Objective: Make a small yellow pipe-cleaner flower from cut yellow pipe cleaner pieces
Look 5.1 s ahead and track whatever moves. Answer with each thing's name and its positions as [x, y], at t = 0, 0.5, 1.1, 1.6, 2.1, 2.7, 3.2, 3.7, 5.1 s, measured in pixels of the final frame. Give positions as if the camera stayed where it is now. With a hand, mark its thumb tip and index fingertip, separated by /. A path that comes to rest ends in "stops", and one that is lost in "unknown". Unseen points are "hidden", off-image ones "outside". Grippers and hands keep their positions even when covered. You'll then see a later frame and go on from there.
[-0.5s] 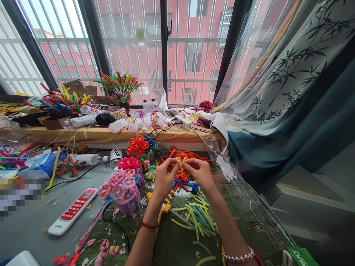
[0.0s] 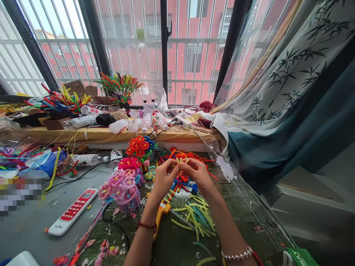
left hand: [182, 166]/[181, 170] [180, 164]/[179, 168] [182, 166]/[180, 172] [177, 161]/[178, 166] [178, 158]/[182, 164] [178, 157]/[178, 169] [185, 160]/[182, 167] [185, 161]/[183, 169] [188, 170]/[184, 172]
right hand: [181, 163]/[182, 165] [181, 163]/[183, 165] [180, 165]/[182, 167] [178, 167]/[180, 169] [181, 163]/[184, 163] [181, 168]/[180, 168] [183, 166]/[182, 170] [187, 159]/[187, 166] [184, 165]/[186, 164]

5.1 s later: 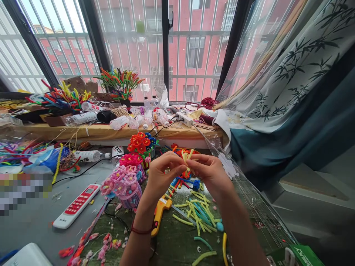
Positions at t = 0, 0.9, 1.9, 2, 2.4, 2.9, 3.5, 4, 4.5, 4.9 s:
left hand: [190, 166]/[186, 168] [185, 163]/[182, 168] [184, 160]/[181, 169] [184, 160]/[182, 170] [183, 161]/[182, 171] [183, 160]/[181, 171] [182, 162]/[181, 164] [180, 160]/[178, 163] [183, 164]/[181, 166] [186, 165]/[182, 170]
right hand: [186, 162]/[187, 160] [185, 164]/[189, 163] [183, 164]/[185, 163] [183, 164]/[186, 163] [182, 170]/[187, 165] [182, 166]/[182, 164] [185, 166]/[187, 159] [182, 163]/[182, 162] [181, 166]/[184, 167] [180, 168]/[187, 166]

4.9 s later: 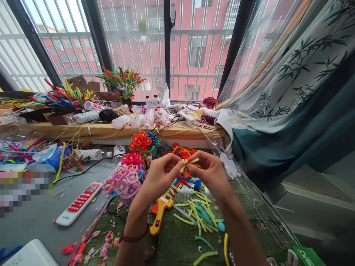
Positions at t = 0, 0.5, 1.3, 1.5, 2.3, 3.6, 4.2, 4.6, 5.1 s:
yellow pipe-cleaner flower: [186, 163] [188, 163] [195, 167] [197, 163] [186, 159] [187, 161] [191, 165] [191, 164] [190, 162]
left hand: [187, 164]/[184, 169] [190, 167]/[187, 170] [189, 169]/[194, 179] [192, 166]/[195, 173] [187, 161]/[183, 165] [186, 164]/[184, 163] [191, 173]/[190, 171] [192, 171]/[190, 172] [188, 167]/[187, 171]
right hand: [182, 167]/[189, 166] [186, 169]/[192, 165] [193, 172]/[204, 169] [195, 168]/[206, 166] [189, 167]/[192, 175] [187, 166]/[185, 161] [189, 167]/[190, 166] [189, 165]/[190, 165] [191, 164]/[193, 164]

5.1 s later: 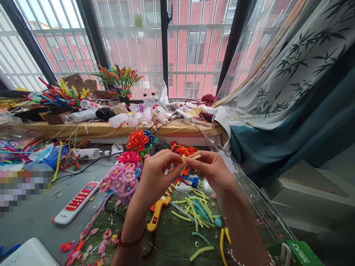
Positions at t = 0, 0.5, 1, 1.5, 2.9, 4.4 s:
right hand: [186, 162]/[188, 162] [182, 167]/[186, 164] [183, 166]/[193, 162] [183, 165]/[198, 164] [184, 166]/[195, 161] [186, 161]/[186, 162]

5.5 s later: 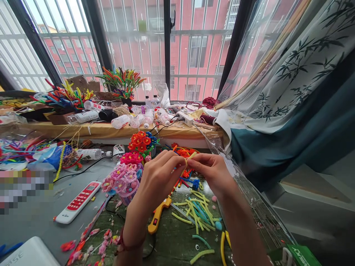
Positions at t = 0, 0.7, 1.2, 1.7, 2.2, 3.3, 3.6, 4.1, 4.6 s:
yellow pipe-cleaner flower: [187, 160] [186, 160] [185, 159] [183, 159] [184, 160] [185, 164] [193, 166] [188, 158] [184, 163]
left hand: [185, 166]/[185, 168] [181, 164]/[182, 166] [183, 163]/[181, 166] [186, 161]/[182, 168] [187, 162]/[183, 168] [184, 170]/[187, 173] [188, 174]/[190, 179] [190, 161]/[184, 166] [187, 167]/[183, 172]
right hand: [186, 163]/[187, 164] [184, 166]/[185, 164] [185, 165]/[190, 163] [182, 166]/[187, 165] [182, 167]/[189, 167] [182, 172]/[189, 168] [190, 172]/[194, 172] [188, 166]/[189, 170] [185, 170]/[187, 178]

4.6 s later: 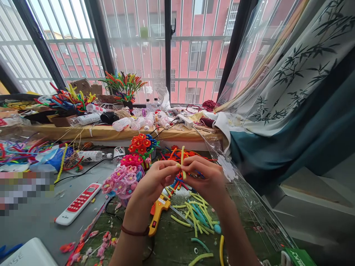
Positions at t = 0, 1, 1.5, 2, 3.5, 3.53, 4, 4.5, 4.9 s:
yellow pipe-cleaner flower: [183, 166] [184, 161] [181, 160] [182, 167] [184, 169] [184, 169] [185, 175] [183, 167] [182, 168]
left hand: [185, 169]/[182, 174] [179, 163]/[178, 167] [178, 159]/[176, 162] [183, 161]/[180, 164] [182, 165]/[182, 170] [182, 166]/[181, 171] [189, 170]/[179, 173] [182, 167]/[179, 171] [182, 170]/[179, 175]
right hand: [183, 172]/[185, 180] [185, 165]/[189, 163] [186, 164]/[185, 163] [181, 171]/[183, 171] [184, 165]/[185, 169] [183, 165]/[185, 168] [180, 167]/[182, 170] [184, 164]/[183, 169] [185, 164]/[182, 167]

